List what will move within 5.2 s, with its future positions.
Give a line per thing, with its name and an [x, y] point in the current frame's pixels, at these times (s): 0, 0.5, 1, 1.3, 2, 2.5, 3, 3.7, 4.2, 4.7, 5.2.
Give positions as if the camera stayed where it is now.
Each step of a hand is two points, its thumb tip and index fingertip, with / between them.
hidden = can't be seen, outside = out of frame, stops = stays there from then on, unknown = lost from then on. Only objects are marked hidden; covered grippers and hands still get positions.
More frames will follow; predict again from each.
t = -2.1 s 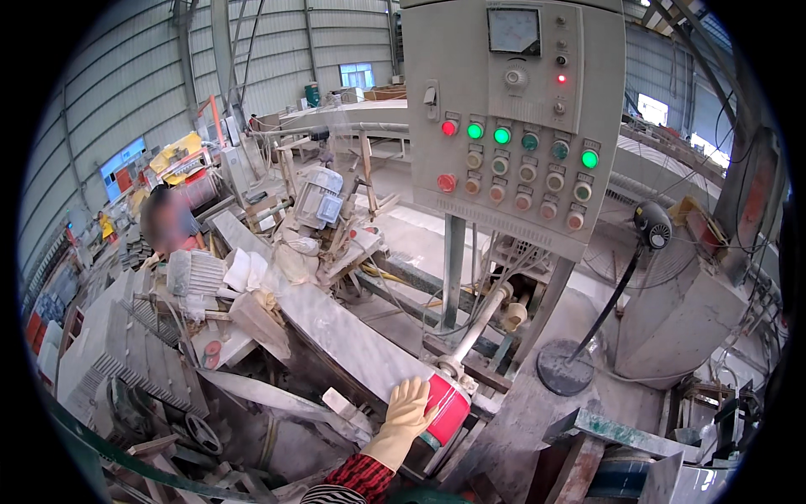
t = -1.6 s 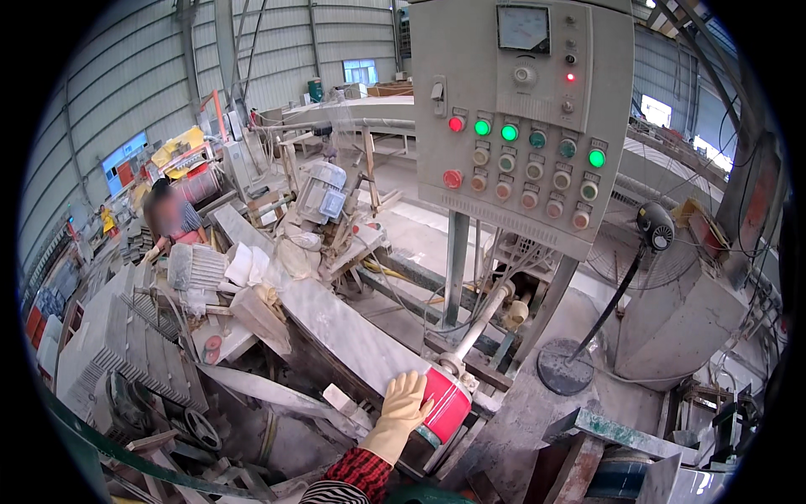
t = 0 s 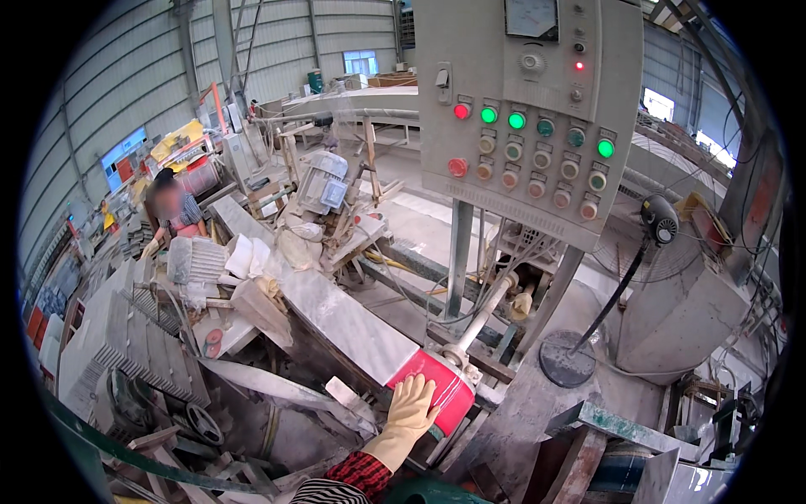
gray-white marble slab: [657, 481] [656, 480] [653, 480] [651, 480] [591, 452] [469, 411] [450, 403] [446, 391] [436, 388] [428, 384] [414, 379]
left hand: [437, 407]/[432, 383] [432, 402]/[426, 380] [456, 409]/[450, 388] [450, 417]/[450, 393] [517, 469]/[523, 464] [465, 421]/[487, 420] [420, 395]/[442, 393] [426, 404]/[442, 412] [412, 401]/[424, 411] [418, 368]/[409, 348] [411, 365]/[402, 341]
right hand: outside/[652, 499] [646, 503]/[650, 496] [643, 500]/[648, 494] [642, 500]/[646, 494] [596, 480]/[614, 466] [488, 454]/[492, 430] [544, 436]/[532, 440] [531, 419]/[526, 426] [517, 418]/[510, 424] [509, 418]/[498, 424] [491, 423]/[486, 427]

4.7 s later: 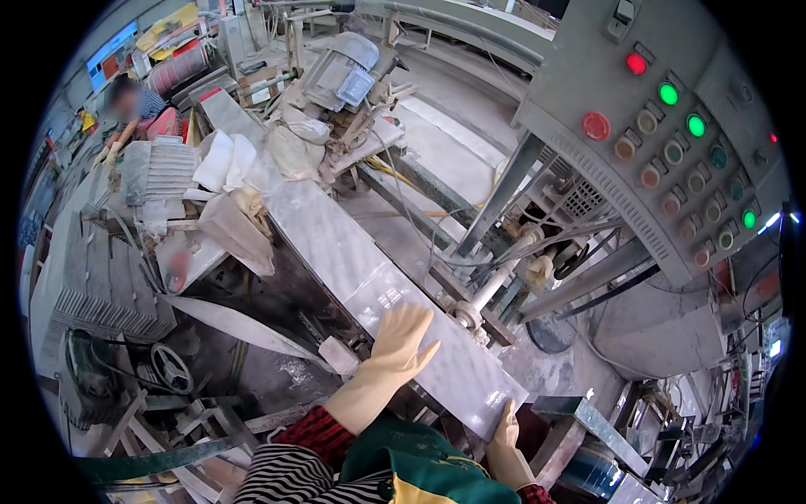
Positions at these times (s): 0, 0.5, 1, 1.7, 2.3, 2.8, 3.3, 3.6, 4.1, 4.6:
gray-white marble slab: [437, 352] [447, 370] [440, 388] [444, 432] [461, 401] [450, 389] [450, 387] [440, 386] [443, 346] [444, 351]
gray-white marble slab: [636, 493] [636, 493] [636, 493] [636, 493] [636, 493] [636, 493] [636, 493] [636, 493] outside outside
left hand: [435, 339]/[428, 313] [424, 329]/[417, 298] [420, 321]/[414, 293] [447, 357]/[435, 326] [418, 360]/[410, 334] [404, 358]/[392, 334] [404, 360]/[392, 333] [403, 361]/[391, 335] [391, 351]/[383, 327] [406, 349]/[395, 321]
right hand: [512, 400]/[497, 399] [494, 403]/[484, 401] [484, 429]/[473, 428] [517, 456]/[529, 438] outside outside outside outside outside outside

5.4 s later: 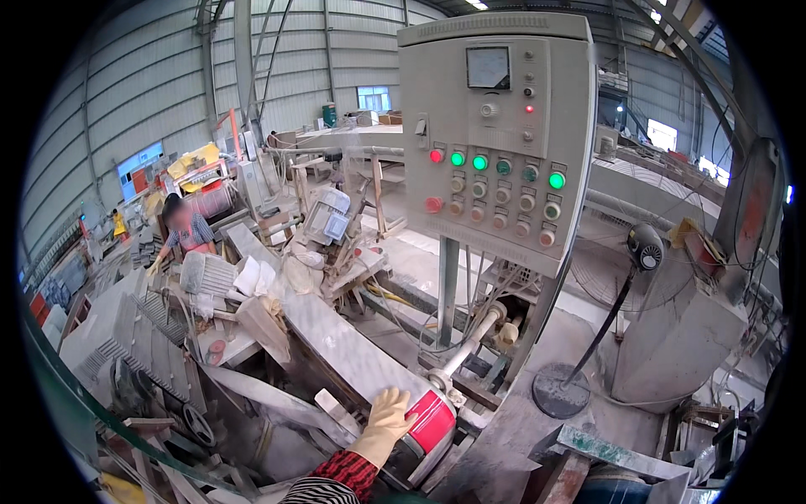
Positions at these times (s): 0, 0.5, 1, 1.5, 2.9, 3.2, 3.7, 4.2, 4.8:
gray-white marble slab: [353, 358] [345, 338] stops
gray-white marble slab: [667, 491] [668, 489] [663, 493] [661, 497] [657, 502] [657, 502] outside outside outside
left hand: [417, 415]/[409, 393] [436, 442]/[436, 414] [431, 440]/[432, 411] [431, 436]/[428, 406] [423, 426]/[414, 397] [423, 424]/[411, 396] [419, 421]/[405, 392] [415, 418]/[401, 390] [409, 412]/[394, 387]

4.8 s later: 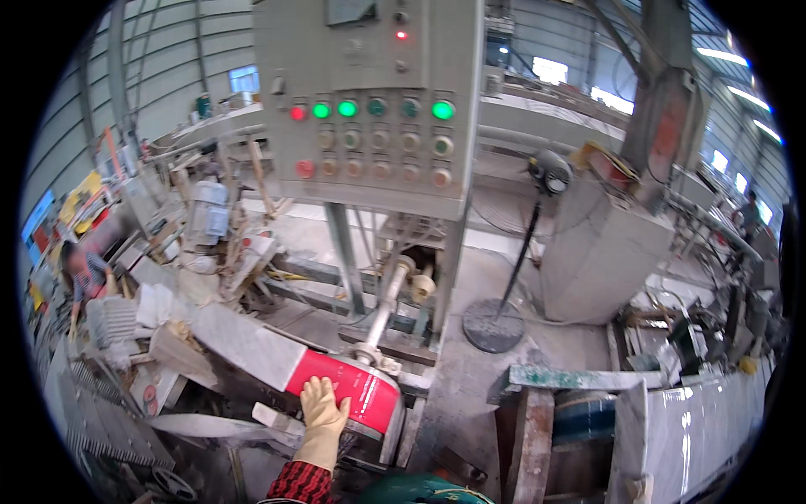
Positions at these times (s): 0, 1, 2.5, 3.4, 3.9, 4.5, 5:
gray-white marble slab: [628, 451] [585, 433] [346, 391] [330, 382] [320, 382] [317, 380] [303, 366]
left hand: [348, 399]/[324, 378] [387, 423]/[374, 408] [326, 401]/[339, 396] [323, 409]/[337, 418] [329, 384]/[319, 365] [315, 380]/[302, 354] [397, 424]/[390, 386]
right hand: [620, 480]/[620, 481] [597, 481]/[596, 479] [440, 414]/[446, 420] [410, 405]/[416, 414] [412, 410]/[420, 419] [453, 431]/[454, 429] [563, 464]/[578, 454]

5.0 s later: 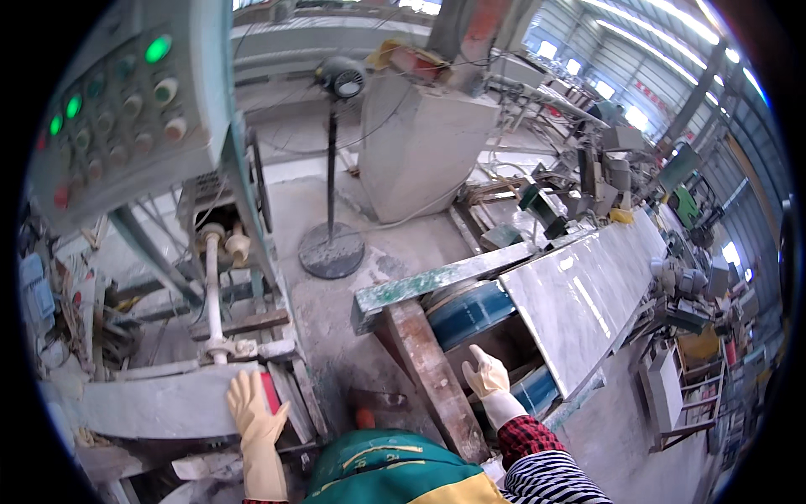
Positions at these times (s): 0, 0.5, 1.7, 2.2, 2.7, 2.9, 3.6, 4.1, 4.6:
gray-white marble slab: [170, 406] [155, 396] [135, 400] stops
left hand: [284, 407]/[253, 373] [249, 407]/[230, 381] [237, 400]/[210, 378] [238, 406]/[206, 386] [249, 399]/[220, 377] [253, 398]/[227, 378] [249, 431]/[230, 410] [263, 429]/[245, 407] [276, 415]/[260, 394]
right hand: [466, 365]/[476, 348] [522, 340]/[539, 331] [544, 384]/[561, 381] [559, 373]/[573, 368] [541, 393]/[559, 388] [531, 395]/[551, 386] [487, 279]/[503, 272] [507, 271]/[521, 263] [494, 305]/[512, 289]

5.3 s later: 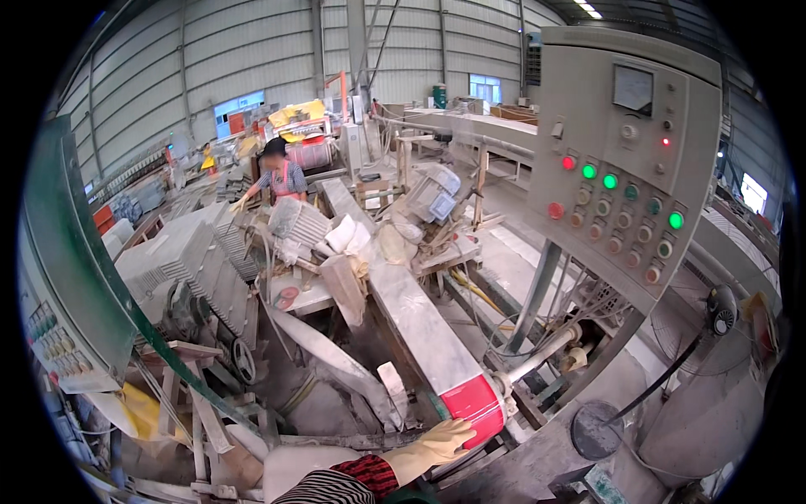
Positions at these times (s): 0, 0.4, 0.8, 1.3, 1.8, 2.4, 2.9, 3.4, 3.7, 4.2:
gray-white marble slab: hidden hidden hidden hidden hidden hidden outside [485, 417] [481, 412] [478, 409]
left hand: [467, 450]/[473, 432] [469, 440]/[479, 421] [466, 439]/[472, 420] [465, 436]/[469, 416] [461, 434]/[466, 410] [464, 428]/[465, 403] outside/[517, 485] [494, 435]/[508, 440] [469, 415]/[484, 418] [464, 406]/[479, 410]
right hand: [557, 495]/[597, 479] [533, 484]/[567, 468] [531, 484]/[562, 470] [529, 483]/[555, 471] [524, 478]/[546, 468] [533, 482]/[551, 476] outside [538, 477]/[557, 460] [558, 485]/[551, 482] [551, 476]/[542, 481]

